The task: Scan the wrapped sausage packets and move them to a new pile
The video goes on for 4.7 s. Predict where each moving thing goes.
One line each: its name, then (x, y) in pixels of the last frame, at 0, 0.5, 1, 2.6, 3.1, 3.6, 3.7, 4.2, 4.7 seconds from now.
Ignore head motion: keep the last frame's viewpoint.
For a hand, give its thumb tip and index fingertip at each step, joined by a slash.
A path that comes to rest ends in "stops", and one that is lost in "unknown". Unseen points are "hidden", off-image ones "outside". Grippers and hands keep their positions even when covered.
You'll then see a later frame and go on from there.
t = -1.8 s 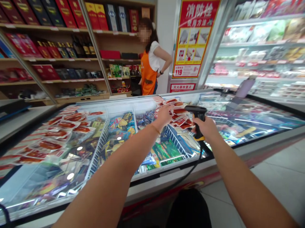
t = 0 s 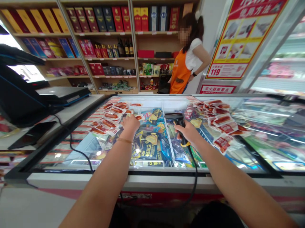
black handheld barcode scanner: (177, 119) (175, 121) (174, 120) (217, 111) (253, 115) (188, 109) (178, 109) (173, 116) (174, 116)
wrapped sausage packet: (139, 118) (146, 119) (149, 116) (188, 113) (214, 109) hidden hidden hidden hidden
wrapped sausage packet: hidden hidden hidden hidden hidden hidden hidden (128, 111) (136, 112)
left hand: (138, 121)/(135, 118) (147, 122)/(141, 114) (147, 118)/(147, 112) (183, 117)/(184, 110) (212, 113)/(214, 109) unknown
right hand: (174, 127)/(177, 126) (172, 129)/(175, 127) (171, 129)/(174, 128) (210, 121)/(214, 121) (241, 122)/(244, 123) (183, 116)/(186, 115) (173, 116)/(176, 116) (168, 124)/(171, 123) (170, 123)/(173, 123)

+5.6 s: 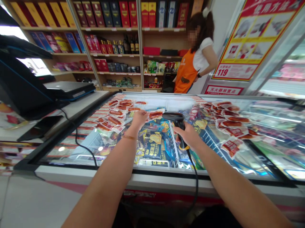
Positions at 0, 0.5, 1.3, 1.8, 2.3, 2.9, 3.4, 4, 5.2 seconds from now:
black handheld barcode scanner: (176, 120) (168, 123) (187, 115) (292, 122) (228, 114) (175, 115) (175, 118) (173, 119) (168, 121)
wrapped sausage packet: (155, 115) (156, 111) (172, 119) (225, 113) hidden hidden hidden hidden hidden
wrapped sausage packet: (134, 110) (134, 110) (134, 110) (134, 110) (134, 110) (137, 108) (152, 116) (152, 114) (152, 110)
left hand: (149, 114)/(148, 115) (150, 111)/(149, 113) (168, 116)/(166, 118) (222, 112)/(221, 113) (187, 113)/(184, 111) (135, 110)/(134, 110) (152, 113)/(147, 109) (145, 113)/(146, 114) (144, 111)/(145, 110)
right hand: (172, 128)/(176, 127) (168, 134)/(170, 133) (184, 125)/(187, 124) (274, 129)/(278, 130) (220, 121)/(223, 122) (172, 123)/(175, 122) (172, 126)/(174, 125) (170, 128)/(173, 127) (166, 131)/(169, 130)

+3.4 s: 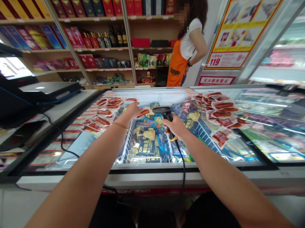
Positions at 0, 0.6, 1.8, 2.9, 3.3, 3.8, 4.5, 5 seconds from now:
black handheld barcode scanner: (165, 113) (162, 114) (157, 117) (251, 101) (198, 101) (173, 112) stops
wrapped sausage packet: (143, 113) (142, 110) (142, 107) (201, 95) (197, 102) (191, 110) stops
left hand: (143, 110)/(138, 106) (135, 111)/(137, 111) (134, 108)/(136, 107) (200, 92)/(199, 89) (157, 104)/(157, 101) (105, 112)/(106, 109) (102, 106)/(102, 108) (130, 96)/(130, 98)
right hand: (162, 121)/(165, 120) (160, 124)/(163, 123) (155, 128)/(159, 126) (238, 108)/(242, 108) (192, 109)/(196, 108) (169, 120)/(173, 119) stops

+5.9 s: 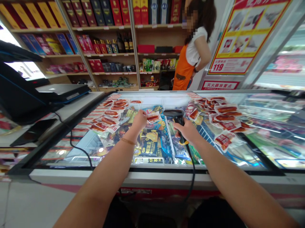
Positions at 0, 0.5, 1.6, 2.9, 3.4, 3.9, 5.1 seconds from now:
black handheld barcode scanner: (176, 116) (175, 117) (170, 119) (192, 105) (204, 100) (236, 99) (195, 108)
wrapped sausage packet: (153, 117) (152, 115) (149, 110) hidden hidden (195, 110) (195, 110)
left hand: (146, 115)/(146, 116) (150, 117)/(149, 115) (145, 121)/(148, 108) unknown
right hand: (173, 124)/(176, 123) (172, 125)/(175, 125) (170, 131)/(171, 130) (185, 115)/(189, 114) (197, 109)/(200, 110) (227, 105)/(226, 108) (189, 114)/(192, 115)

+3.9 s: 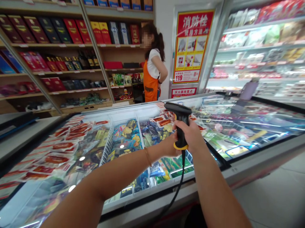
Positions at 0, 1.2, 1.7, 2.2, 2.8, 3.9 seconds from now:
black handheld barcode scanner: (180, 113) (154, 124) (153, 130) (139, 130) (143, 134) (138, 137)
wrapped sausage packet: (101, 123) (105, 123) (132, 134) (135, 137) (135, 142) (119, 130)
left hand: (183, 149)/(184, 148) (110, 124)/(106, 124) (130, 129)/(129, 127) (130, 140)/(128, 138) (129, 143)/(133, 142) (117, 131)/(118, 134)
right hand: (174, 120)/(177, 122) (150, 131)/(154, 131) (149, 139)/(154, 137) (136, 140)/(139, 138) (139, 143)/(144, 142) (136, 149)/(140, 147)

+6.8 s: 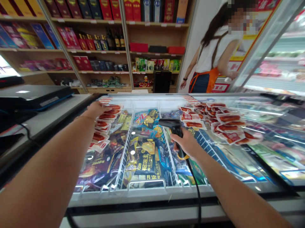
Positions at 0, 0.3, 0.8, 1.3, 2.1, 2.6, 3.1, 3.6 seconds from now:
black handheld barcode scanner: (173, 126) (174, 126) (170, 130) (166, 134) (165, 135) (205, 114) (217, 111) (185, 119)
wrapped sausage packet: hidden (113, 103) (146, 119) (145, 119) (144, 117) (162, 117) (176, 110) hidden
right hand: (170, 135)/(173, 135) (170, 135)/(173, 134) (167, 141)/(170, 140) (164, 146)/(168, 145) (163, 150)/(166, 148) (197, 121)/(201, 121) (207, 117)/(209, 118) (181, 129)/(184, 128)

